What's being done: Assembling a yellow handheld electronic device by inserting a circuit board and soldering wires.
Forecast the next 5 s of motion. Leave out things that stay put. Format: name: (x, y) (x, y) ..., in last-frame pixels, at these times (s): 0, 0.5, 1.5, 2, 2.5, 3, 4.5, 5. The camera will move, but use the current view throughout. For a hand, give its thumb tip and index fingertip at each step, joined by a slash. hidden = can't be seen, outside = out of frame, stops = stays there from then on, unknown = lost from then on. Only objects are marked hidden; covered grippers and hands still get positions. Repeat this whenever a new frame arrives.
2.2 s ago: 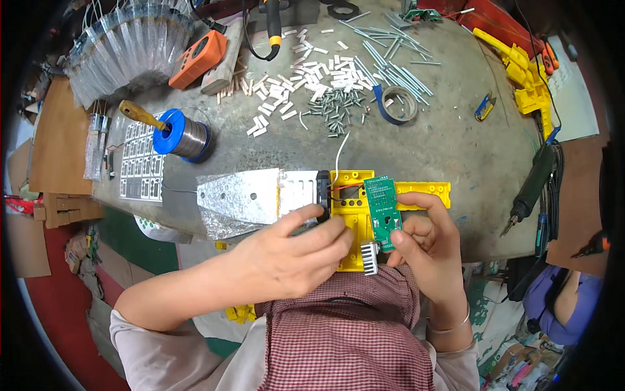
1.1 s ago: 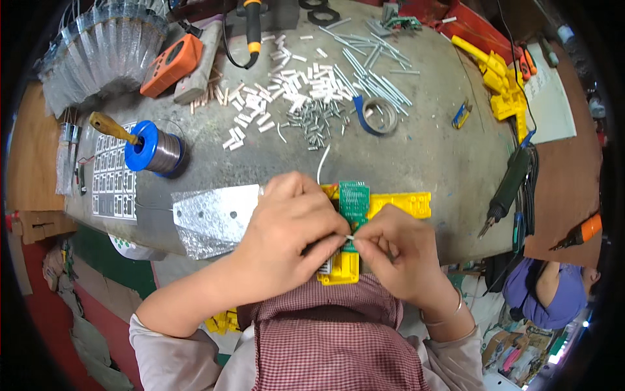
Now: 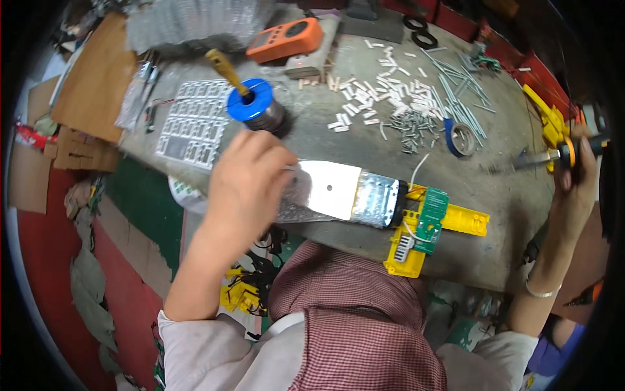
black and yellow soldering iron: (557, 154) (545, 188) (509, 210) (506, 207) (504, 209) (500, 201) stops
strand of solder wire: (291, 168) (199, 128) (363, 148) (366, 149) (359, 142) (360, 146) (348, 138) (350, 138)
left hand: (288, 181)/(291, 171) (227, 189)/(238, 180) (413, 222)/(430, 216) (416, 221)/(432, 211) (406, 222)/(411, 213) (417, 218)/(420, 209) (405, 217)/(408, 213) (403, 217)/(404, 212)
right hand: (581, 138)/(572, 121) (567, 162)/(553, 154) (518, 186)/(509, 187) (515, 184)/(509, 185) (517, 184)/(511, 186) (515, 175)/(506, 181) stops

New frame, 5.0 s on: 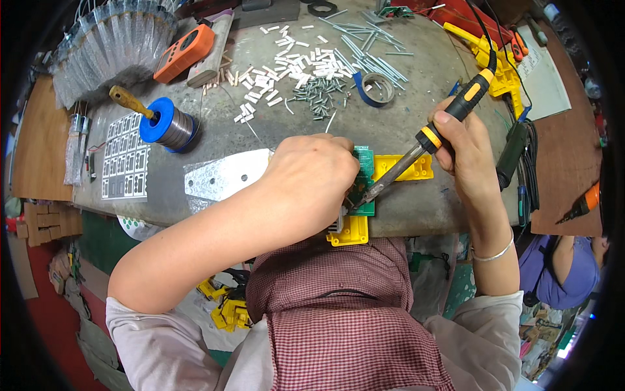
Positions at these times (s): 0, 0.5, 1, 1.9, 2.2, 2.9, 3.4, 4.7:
black and yellow soldering iron: (430, 138) (432, 138) (446, 138) (453, 128) (445, 128) (448, 127) (444, 129) (448, 120)
strand of solder wire: (248, 123) (249, 126) (250, 126) (176, 154) (219, 177) (168, 206) stops
short white wire: (330, 122) (330, 122) (330, 122) (330, 122) (330, 122) (330, 122) (364, 191) hidden
left hand: (332, 185)/(333, 180) (331, 183)/(331, 180) (335, 186)/(335, 179) (203, 181)/(201, 176) (215, 180)/(212, 175) (287, 144)/(283, 129) (345, 188)/(350, 178) (351, 175)/(351, 166)
right hand: (437, 108)/(433, 118) (438, 112)/(436, 118) (457, 109)/(448, 117) (461, 100)/(455, 108) (454, 101)/(448, 110) (456, 100)/(449, 112) (450, 100)/(442, 111) (457, 95)/(449, 104)

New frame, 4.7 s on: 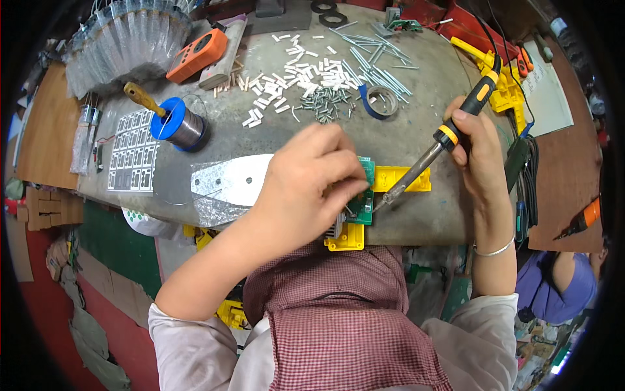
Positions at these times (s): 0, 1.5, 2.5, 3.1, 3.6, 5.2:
black and yellow soldering iron: (447, 135) (445, 126) (432, 128) (426, 130) (431, 129) (436, 131)
short white wire: hidden (363, 181) (363, 193) stops
left hand: (351, 184)/(351, 175) (339, 183)/(345, 169) (348, 193)/(349, 186) stops
right hand: (457, 111)/(450, 119) (453, 102)/(443, 110) (439, 101)/(429, 109) (431, 103)/(425, 114) (438, 103)/(433, 114) (442, 103)/(437, 113)

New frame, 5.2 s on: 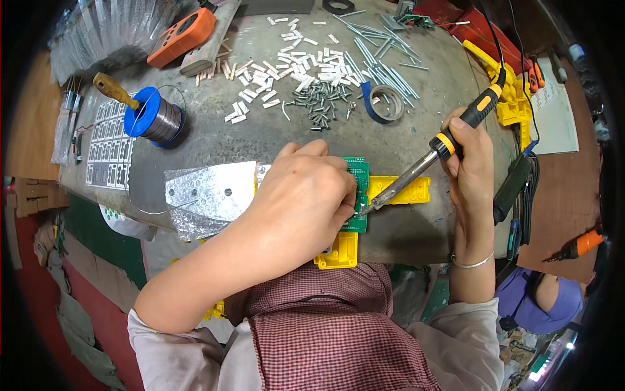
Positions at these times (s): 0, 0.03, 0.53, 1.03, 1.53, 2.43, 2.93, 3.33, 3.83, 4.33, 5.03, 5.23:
black and yellow soldering iron: (444, 145) (444, 145) (460, 142) (483, 66) (396, 4) outside stops
bundled black power cord: (527, 203) (527, 203) (527, 203) (527, 203) (527, 203) (527, 203) (523, 202) (561, 209) (590, 206) (491, 99) (488, 64) (487, 57)
short white wire: (356, 214) (356, 214) (356, 216) hidden hidden hidden hidden hidden hidden (341, 213) stops
left hand: (338, 210)/(340, 202) (338, 210)/(340, 202) (341, 213)/(341, 203) (342, 210)/(341, 202) (349, 276)/(348, 221) (327, 252)/(345, 217) (311, 235)/(330, 190) (316, 222)/(350, 206) (453, 312)/(466, 254) (371, 118)/(369, 109) (359, 92)/(370, 94) (365, 107)/(362, 111)
right hand: (455, 115)/(447, 124) (456, 114)/(447, 124) (472, 118)/(464, 122) (506, 45)/(495, 47) outside (551, 189)/(554, 172) (518, 211)/(528, 208) (552, 212)/(562, 220) (591, 178)/(575, 173) (473, 98)/(482, 81) (385, 78)/(380, 70) (372, 87)/(361, 70)

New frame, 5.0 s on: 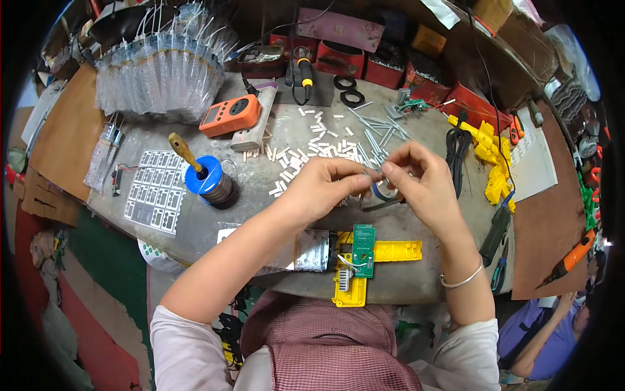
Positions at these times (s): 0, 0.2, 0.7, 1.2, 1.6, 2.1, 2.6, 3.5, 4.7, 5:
black and yellow soldering iron: (305, 70) (305, 70) (305, 70) (305, 70) (305, 70) (305, 70) (318, 69) (387, 124) (385, 127) (390, 126)
bundled black power cord: (456, 152) (453, 149) (446, 147) (445, 153) (442, 154) (446, 147) (450, 141) stops
left hand: (370, 180)/(377, 180) (374, 190)/(372, 191) (360, 202)/(355, 200) (352, 195)/(355, 199) (351, 196)/(351, 197) (275, 226)/(274, 196) (207, 264)/(209, 249) (304, 163)/(311, 156) (306, 164)/(314, 157) (297, 159)/(310, 150)
right hand: (387, 169)/(385, 161) (379, 178)/(372, 166) (380, 186)/(381, 183) (360, 195)/(357, 180) (356, 187)/(364, 191) (334, 92)/(319, 59) (312, 74)/(311, 57) (394, 113)/(396, 129) (392, 115)/(392, 131) (397, 115)/(398, 131)

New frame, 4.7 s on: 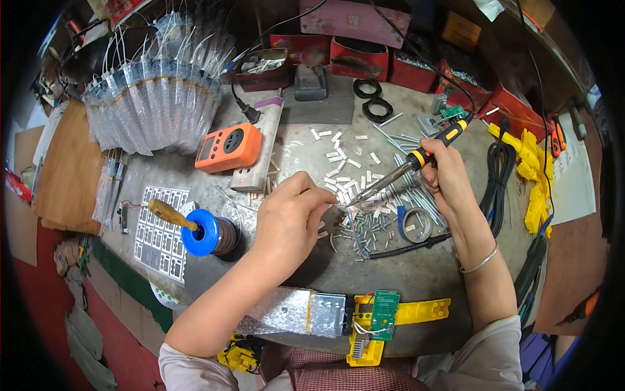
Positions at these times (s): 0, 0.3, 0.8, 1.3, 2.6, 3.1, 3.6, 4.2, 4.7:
black and yellow soldering iron: (418, 158) (424, 156) (423, 159) (417, 160) (429, 154) (487, 182) (510, 243) (506, 254) (462, 277)
bundled black power cord: (498, 181) (498, 181) (498, 181) (498, 181) (498, 181) (481, 234) (498, 220) (497, 233) (494, 219)
strand of solder wire: (340, 205) (339, 199) (339, 205) (338, 205) (280, 236) (262, 230) stops
left hand: (321, 207)/(330, 199) (308, 204)/(325, 194) (322, 199)/(335, 180) (323, 201)/(337, 182) (270, 239)/(274, 229) (360, 222)/(364, 227) (392, 280)/(402, 275) (375, 305)/(377, 300) (364, 302)/(368, 298)
right hand: (426, 137)/(426, 157) (432, 137)/(434, 156) (430, 139)/(432, 157) (424, 140)/(428, 158) (437, 133)/(439, 155) (496, 151)/(496, 171) (523, 205)/(519, 217) (524, 215)/(514, 225) (476, 245)/(476, 250)

